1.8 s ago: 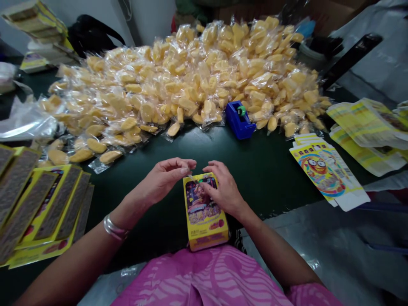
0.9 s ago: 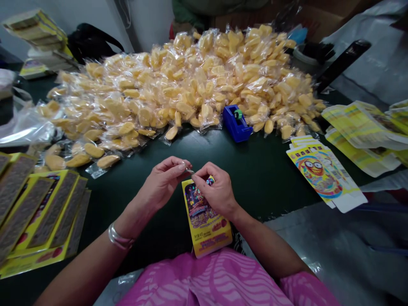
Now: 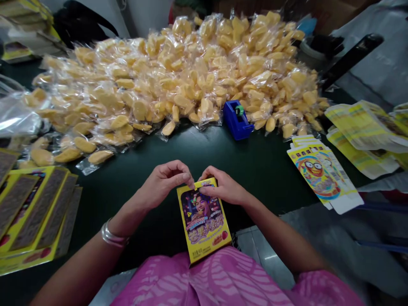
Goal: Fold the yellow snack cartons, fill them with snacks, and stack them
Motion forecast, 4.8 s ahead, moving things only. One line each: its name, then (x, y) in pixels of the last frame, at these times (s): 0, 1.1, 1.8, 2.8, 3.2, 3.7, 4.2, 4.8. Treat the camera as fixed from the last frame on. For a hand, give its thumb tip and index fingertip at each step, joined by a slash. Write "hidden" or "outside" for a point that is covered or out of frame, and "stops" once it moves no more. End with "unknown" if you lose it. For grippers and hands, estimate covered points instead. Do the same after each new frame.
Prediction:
yellow printed snack carton: (204, 221) (205, 227) (204, 219) (207, 222) (206, 245) (204, 275) (204, 268) (200, 275)
left hand: (191, 175)/(188, 179) (193, 178)/(189, 180) (202, 173)/(197, 173) (206, 183)/(201, 183) (204, 204)/(204, 204) (200, 229)/(200, 232) (191, 255)/(186, 255) (196, 217)/(188, 211)
right hand: (199, 191)/(202, 183) (192, 192)/(196, 196) (200, 191)/(196, 187) (203, 190)/(203, 185) (194, 205)/(202, 198) (193, 229)/(203, 221) (201, 217)/(203, 213) (191, 226)/(200, 213)

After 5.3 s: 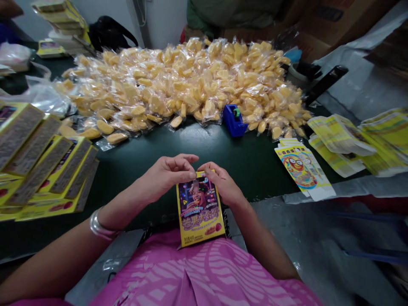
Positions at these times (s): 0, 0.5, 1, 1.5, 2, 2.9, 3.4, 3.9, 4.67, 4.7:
yellow printed snack carton: (200, 211) (199, 211) (197, 200) (193, 205) (192, 194) (191, 165) (208, 153) (209, 164) stops
wrapped yellow snacks: (176, 122) (176, 122) (176, 122) (176, 122) (176, 122) (176, 122) (179, 128) (173, 165) (187, 159) (189, 159)
left hand: (198, 177)/(192, 179) (197, 172)/(192, 174) (195, 180)/(189, 176) (203, 194)/(191, 193) (189, 180)/(187, 167) (188, 135)/(186, 140) (183, 132)/(184, 127) (180, 156)/(190, 158) (189, 159)/(191, 159) (192, 159)/(194, 160)
right hand: (204, 168)/(201, 173) (191, 183)/(199, 175) (194, 196)/(202, 179) (190, 202)/(197, 185) (202, 170)/(203, 165) (213, 164)/(205, 156) (217, 173)/(213, 150) (220, 180)/(216, 158) (222, 183)/(216, 161) (223, 183)/(216, 161)

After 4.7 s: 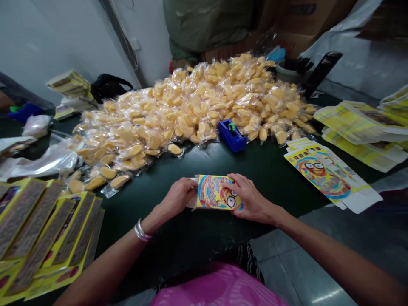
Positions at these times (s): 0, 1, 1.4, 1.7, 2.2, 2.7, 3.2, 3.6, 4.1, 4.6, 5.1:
yellow printed snack carton: (218, 193) (220, 191) (220, 190) (221, 190) (222, 190) (219, 193) (218, 206) (208, 215) (208, 239) (208, 255) (210, 259)
wrapped yellow snacks: (175, 150) (182, 152) (186, 182) (196, 180) (206, 193) hidden hidden hidden hidden hidden hidden
left hand: (197, 189)/(199, 189) (175, 156)/(180, 154) (190, 186)/(188, 185) (194, 177)/(192, 182) (205, 188)/(203, 187) (206, 184)/(206, 180) (220, 195)/(219, 194) (192, 199)/(182, 184) (193, 219)/(186, 206) (192, 222)/(191, 224) (190, 223)/(191, 228)
right hand: (235, 209)/(223, 185) (236, 206)/(223, 183) (237, 207)/(226, 183) (237, 208)/(226, 183) (237, 208)/(226, 183) (232, 210)/(224, 186) (219, 195)/(214, 176) (214, 207)/(221, 182) (216, 230)/(223, 202) (223, 225)/(224, 225) (225, 229)/(221, 232)

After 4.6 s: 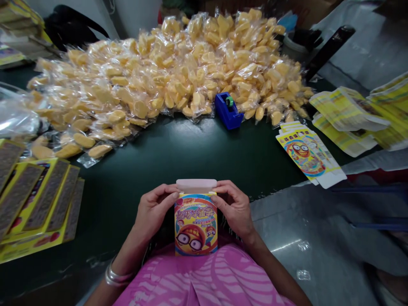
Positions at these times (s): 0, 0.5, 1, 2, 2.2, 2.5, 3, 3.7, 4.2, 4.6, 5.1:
yellow printed snack carton: (196, 221) (197, 223) (195, 221) (190, 206) (191, 206) (190, 204) (191, 209) (174, 204) (175, 206) (180, 213) (181, 204)
piece of clear tape: hidden hidden hidden hidden hidden hidden (234, 127) (208, 177) (199, 180) (194, 186) hidden
left hand: (180, 193)/(179, 195) (179, 194)/(179, 198) (188, 188)/(183, 194) (175, 190)/(178, 189) (175, 189)/(178, 186) (174, 187)/(177, 185) (177, 189)/(178, 184) (189, 182)/(193, 173) (192, 184)/(191, 177) (181, 192)/(182, 179) (183, 185)/(181, 172)
right hand: (212, 195)/(212, 195) (213, 198)/(209, 201) (208, 188)/(210, 192) (246, 106)/(244, 111) (234, 101)/(236, 107) (235, 102)/(235, 105) (237, 113)/(236, 114) (210, 178)/(216, 179) (200, 185)/(208, 183) (190, 200)/(196, 182) (195, 175)/(197, 176)

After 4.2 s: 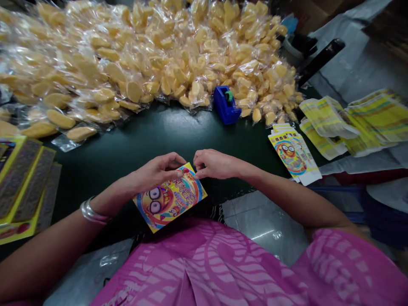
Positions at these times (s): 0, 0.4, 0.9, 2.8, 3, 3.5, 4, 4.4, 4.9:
yellow printed snack carton: (170, 197) (176, 204) (177, 195) hidden hidden hidden hidden hidden hidden
yellow printed snack carton: (294, 156) (294, 156) (294, 156) hidden hidden (309, 155) (311, 149) (201, 179) (199, 166)
left hand: (189, 176)/(187, 168) (178, 182)/(179, 170) (180, 176)/(177, 162) unknown
right hand: (195, 177)/(203, 176) (188, 191)/(193, 174) (194, 166)/(193, 168) unknown

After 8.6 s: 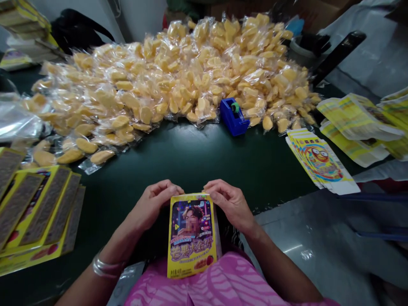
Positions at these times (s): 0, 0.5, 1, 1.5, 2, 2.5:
left hand: (180, 189)/(177, 197) (185, 190)/(181, 195) (185, 193)/(180, 197) (181, 195)/(177, 199) (176, 196)/(171, 203) (167, 203)/(168, 203)
right hand: (206, 194)/(206, 198) (202, 188)/(202, 191) (201, 189)/(204, 192) (198, 195)/(198, 195) (200, 200)/(197, 196) (202, 199)/(200, 199)

